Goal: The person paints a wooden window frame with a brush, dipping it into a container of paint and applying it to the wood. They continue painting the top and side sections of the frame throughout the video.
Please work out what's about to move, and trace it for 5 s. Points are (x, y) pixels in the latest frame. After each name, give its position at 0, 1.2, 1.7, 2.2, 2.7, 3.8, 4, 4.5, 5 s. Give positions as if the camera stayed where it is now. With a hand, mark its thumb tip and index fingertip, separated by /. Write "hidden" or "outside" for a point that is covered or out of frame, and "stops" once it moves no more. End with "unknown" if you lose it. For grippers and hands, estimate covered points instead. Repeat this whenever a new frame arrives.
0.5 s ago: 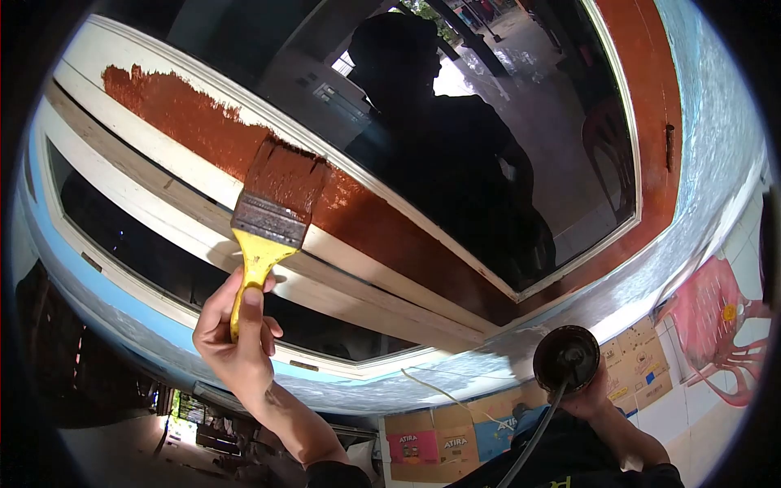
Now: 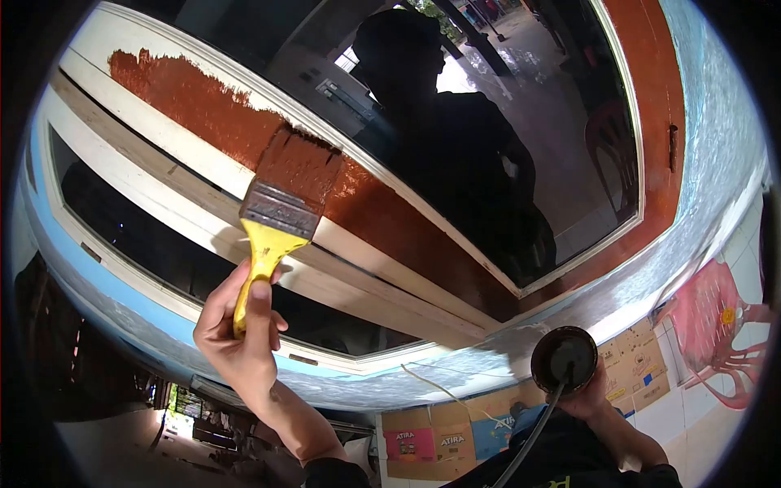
yellow-handled paintbrush: (277, 223) (282, 251) (302, 243) (283, 248) (290, 252) (271, 236) (278, 234) (290, 243) (308, 238)
left hand: (258, 284)/(245, 262) (267, 306)/(258, 285) (283, 298)/(272, 277) (270, 304)/(259, 281) (272, 302)/(261, 280) (255, 291)/(243, 269) (258, 287)/(248, 266) (268, 299)/(257, 276) (287, 288)/(274, 266)

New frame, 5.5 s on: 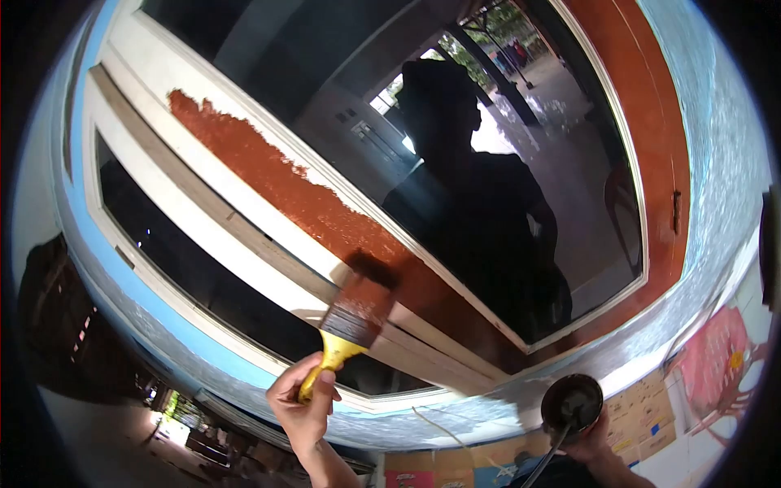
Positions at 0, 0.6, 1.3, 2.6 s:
yellow-handled paintbrush: (345, 334) (464, 430) outside (553, 418)
small round paint container: (572, 406) (579, 425) (555, 484) (614, 394)
left hand: (326, 370)/(318, 355) (435, 453)/(439, 430) outside (520, 444)/(513, 427)
right hand: (607, 399)/(566, 398) (606, 412)/(562, 417) (575, 475)/(543, 466) (629, 382)/(593, 390)

